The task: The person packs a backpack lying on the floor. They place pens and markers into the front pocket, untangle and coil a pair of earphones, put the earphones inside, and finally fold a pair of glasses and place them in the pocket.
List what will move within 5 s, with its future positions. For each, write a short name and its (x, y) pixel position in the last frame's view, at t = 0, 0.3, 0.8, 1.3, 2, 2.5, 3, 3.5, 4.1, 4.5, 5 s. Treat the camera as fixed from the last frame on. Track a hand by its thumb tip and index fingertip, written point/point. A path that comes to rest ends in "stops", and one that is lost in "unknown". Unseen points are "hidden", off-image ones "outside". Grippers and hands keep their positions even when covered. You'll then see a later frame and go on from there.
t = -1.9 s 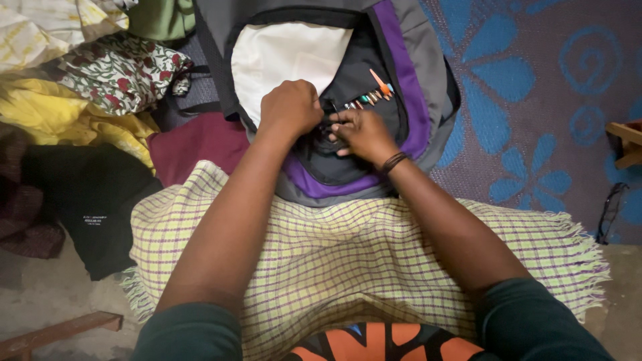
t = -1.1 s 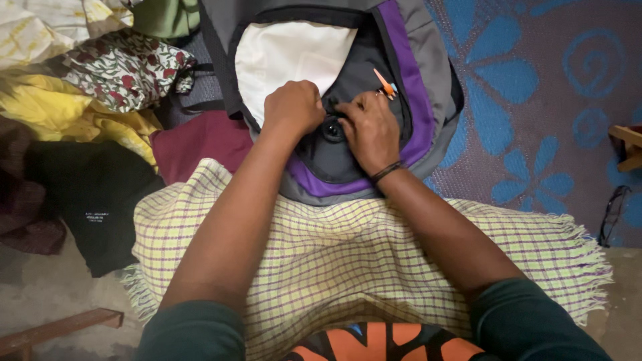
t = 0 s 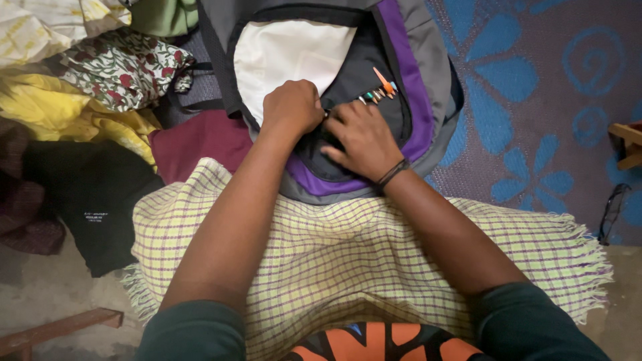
black coiled earphones: (327, 124) (324, 122) (317, 117) (320, 110) (326, 117) (328, 117) (329, 116) (342, 115) (336, 123) (342, 130) (339, 133)
left hand: (316, 106)/(312, 104) (303, 100)/(301, 95) (297, 101)/(292, 98) (303, 105)/(297, 99) (283, 90)/(280, 88) (286, 103)/(287, 96) (296, 112)/(292, 103) (295, 109)/(294, 101) (307, 115)/(300, 103) (291, 100)/(292, 95) (292, 107)/(292, 103)
right hand: (329, 150)/(327, 125) (333, 140)/(325, 122) (330, 138)/(316, 121) (327, 138)/(316, 116) (337, 132)/(328, 119) (342, 131)/(330, 118) (341, 131)/(331, 116) (356, 111)/(353, 97) (334, 131)/(339, 105) (346, 127)/(350, 117) (340, 125)/(347, 123)

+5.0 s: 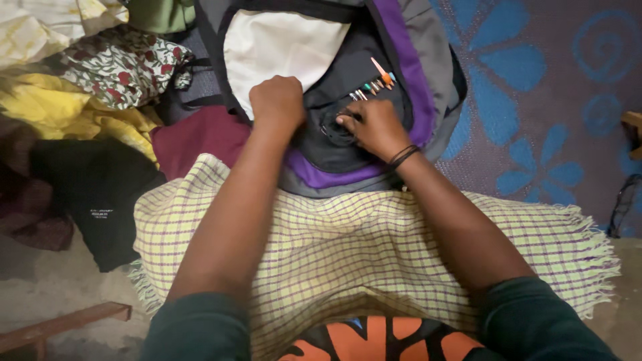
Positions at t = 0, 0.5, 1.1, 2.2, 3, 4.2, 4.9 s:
black coiled earphones: (338, 127) (321, 123) (339, 117) hidden (349, 63) stops
pair of glasses: (623, 206) (623, 206) (623, 206) (623, 206) (615, 193) (478, 80) (420, 109)
left hand: (290, 102)/(290, 98) (297, 101)/(295, 99) (296, 99)/(295, 99) (315, 94)/(308, 98) (330, 142)/(328, 133) (345, 152)/(339, 135) (374, 129)/(370, 112)
right hand: (338, 119)/(346, 117) (325, 114)/(325, 104) (343, 106)/(349, 98) (379, 76)/(380, 67) (593, 196)/(625, 210) (482, 89)/(492, 88) (422, 113)/(436, 113)

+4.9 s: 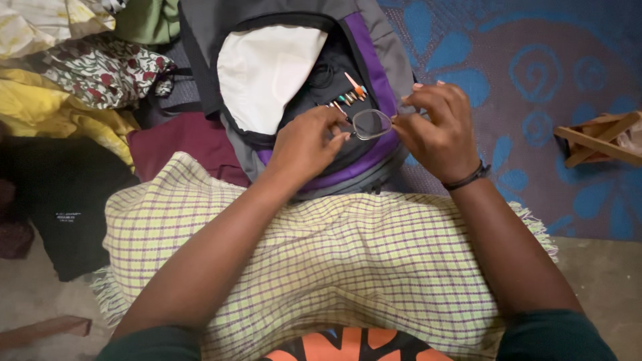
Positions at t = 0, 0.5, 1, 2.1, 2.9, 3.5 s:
left hand: (347, 138)/(344, 123) (360, 147)/(362, 128) (360, 147)/(367, 131) (364, 138)/(361, 128) (364, 138)/(360, 128) (360, 141)/(361, 130)

